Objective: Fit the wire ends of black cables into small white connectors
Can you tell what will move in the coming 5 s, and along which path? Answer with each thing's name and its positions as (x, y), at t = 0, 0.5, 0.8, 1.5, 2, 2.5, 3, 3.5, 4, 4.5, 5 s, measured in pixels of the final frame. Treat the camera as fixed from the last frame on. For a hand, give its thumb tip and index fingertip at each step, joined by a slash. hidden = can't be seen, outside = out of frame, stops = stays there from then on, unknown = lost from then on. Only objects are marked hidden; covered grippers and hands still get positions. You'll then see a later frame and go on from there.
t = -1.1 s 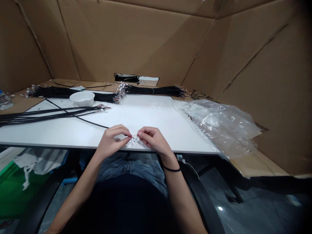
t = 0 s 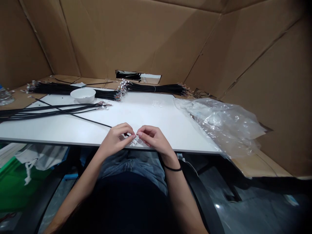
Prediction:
right hand: (136, 132)/(138, 137) (142, 128)/(139, 129) (140, 132)/(138, 130) (140, 132)/(138, 127) (139, 132)/(139, 130) (139, 134)/(139, 132) (137, 136)/(138, 133) (136, 136)/(136, 134) stops

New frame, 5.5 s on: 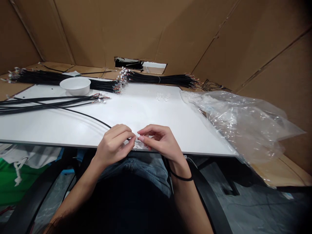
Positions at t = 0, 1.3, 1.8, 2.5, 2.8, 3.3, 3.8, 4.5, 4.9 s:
black cable with exposed wire ends: (80, 113) (77, 114) (77, 114) (76, 117) (72, 118) (68, 120) (68, 121) (70, 118) (70, 118)
small white connector: (138, 135) (137, 136) (136, 136) (137, 134) (142, 130) (145, 129) (144, 135) (142, 134) (141, 135)
left hand: (134, 137)/(136, 140) (134, 137)/(133, 142) (134, 136)/(134, 141) (136, 136)/(136, 138) (130, 135)/(136, 129) (131, 133)/(135, 131) (131, 133)/(135, 134) (138, 137)/(138, 138) (137, 138)/(140, 139)
right hand: (136, 139)/(137, 135) (137, 138)/(137, 137) (136, 138)/(135, 137) (136, 137)/(136, 135) (140, 132)/(142, 129) (143, 131)/(144, 126) (142, 136)/(143, 136) (142, 134)/(141, 135) (140, 135)/(140, 136)

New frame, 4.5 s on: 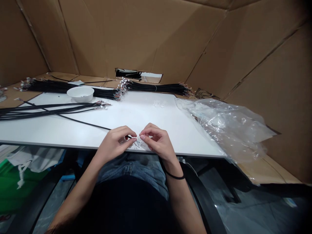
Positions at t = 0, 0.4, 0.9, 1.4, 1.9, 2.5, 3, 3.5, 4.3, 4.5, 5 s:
left hand: (136, 139)/(137, 139) (135, 139)/(138, 140) (135, 140)/(137, 141) (136, 139)/(135, 142) (134, 137)/(134, 139) (131, 135)/(135, 135) (130, 136)/(137, 134) (130, 137)/(137, 135) (131, 137)/(137, 133) stops
right hand: (139, 136)/(139, 137) (138, 136)/(138, 138) (137, 137)/(137, 139) (138, 139)/(137, 137) (139, 136)/(142, 143) (138, 133)/(141, 140) (138, 133)/(139, 139) stops

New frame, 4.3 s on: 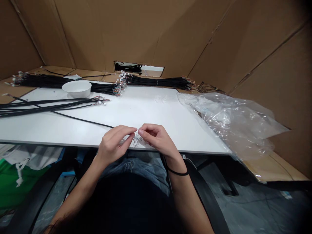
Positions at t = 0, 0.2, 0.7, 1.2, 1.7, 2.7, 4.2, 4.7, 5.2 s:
left hand: (132, 134)/(138, 131) (132, 135)/(138, 131) (133, 134)/(134, 135) (132, 134)/(134, 137) (133, 133)/(134, 132) stops
right hand: (137, 131)/(138, 137) (136, 131)/(137, 137) (137, 131)/(139, 137) (136, 133)/(138, 138) (136, 131)/(139, 137) (141, 127)/(141, 131) stops

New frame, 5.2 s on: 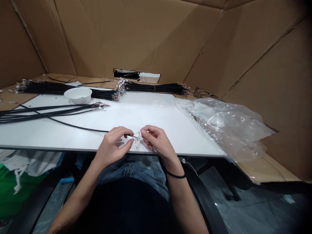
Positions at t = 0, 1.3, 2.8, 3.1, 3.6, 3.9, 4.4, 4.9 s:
small white connector: (140, 131) (140, 135) (136, 136) (136, 137) (135, 138) (135, 139) (138, 138) (137, 140)
left hand: (132, 139)/(134, 136) (130, 136)/(133, 139) (131, 141)/(133, 144) (133, 138)/(132, 141) (131, 137)/(133, 138) (130, 140)/(132, 142) (133, 137)/(131, 144) (133, 141)/(135, 140)
right hand: (139, 130)/(141, 136) (135, 143)/(139, 139) (133, 145)/(137, 141) (132, 145)/(136, 140) (134, 143)/(137, 140) (133, 142)/(136, 139) (136, 139)/(138, 140) (137, 140)/(138, 141)

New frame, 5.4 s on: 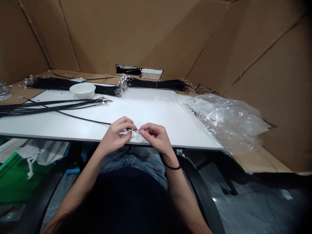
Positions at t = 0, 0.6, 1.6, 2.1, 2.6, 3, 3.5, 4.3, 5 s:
small white connector: (138, 131) (139, 132) (138, 131) (141, 129) (139, 129) (138, 130) (137, 130) (130, 127) (129, 128)
right hand: (139, 131)/(138, 133) (137, 132)/(138, 132) (133, 138)/(137, 132) (138, 136)/(139, 129) (138, 134)/(140, 130) (137, 135)/(139, 130) (138, 134)/(138, 129) (136, 134)/(136, 130) (136, 131)/(140, 132)

